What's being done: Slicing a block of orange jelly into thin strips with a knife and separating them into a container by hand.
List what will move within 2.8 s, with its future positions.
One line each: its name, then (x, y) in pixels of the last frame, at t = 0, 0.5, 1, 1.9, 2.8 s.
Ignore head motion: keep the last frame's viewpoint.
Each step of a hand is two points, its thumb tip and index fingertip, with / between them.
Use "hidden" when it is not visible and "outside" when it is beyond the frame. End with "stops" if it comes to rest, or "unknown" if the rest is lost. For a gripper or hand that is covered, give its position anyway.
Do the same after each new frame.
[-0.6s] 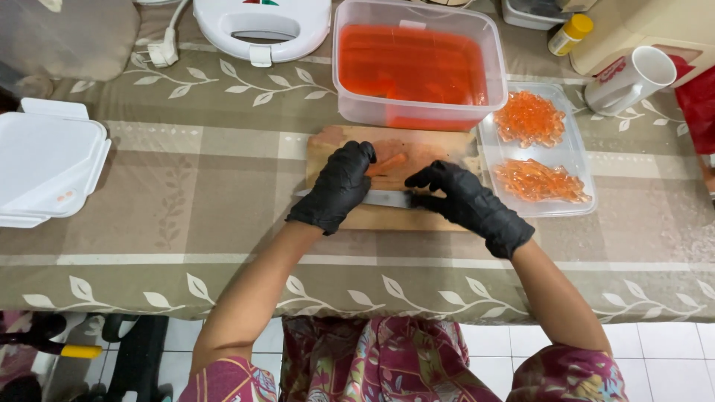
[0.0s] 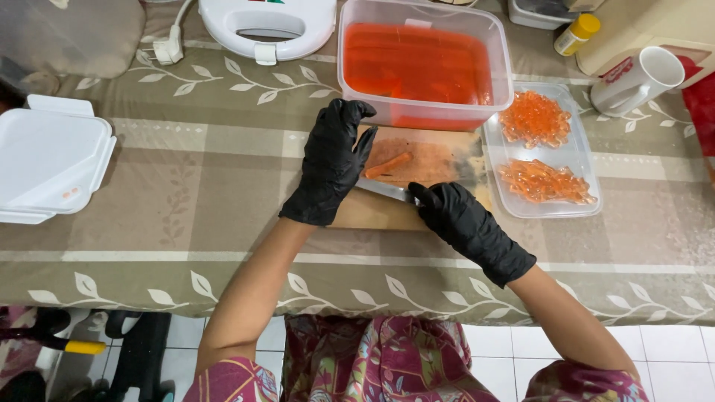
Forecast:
kitchen knife with steel handle: (400, 194) (453, 194) (449, 202) (445, 200) (450, 206)
orange jelly strip: (387, 166) (387, 166) (406, 160) (408, 162) (402, 162)
left hand: (375, 126)/(369, 109) (388, 133)/(383, 126) (407, 159)/(395, 153) (404, 160)/(394, 147) (401, 163)/(391, 146)
right hand: (421, 208)/(412, 188) (451, 213)/(452, 209) (460, 221)/(457, 190) (454, 218)/(447, 192) (457, 229)/(455, 201)

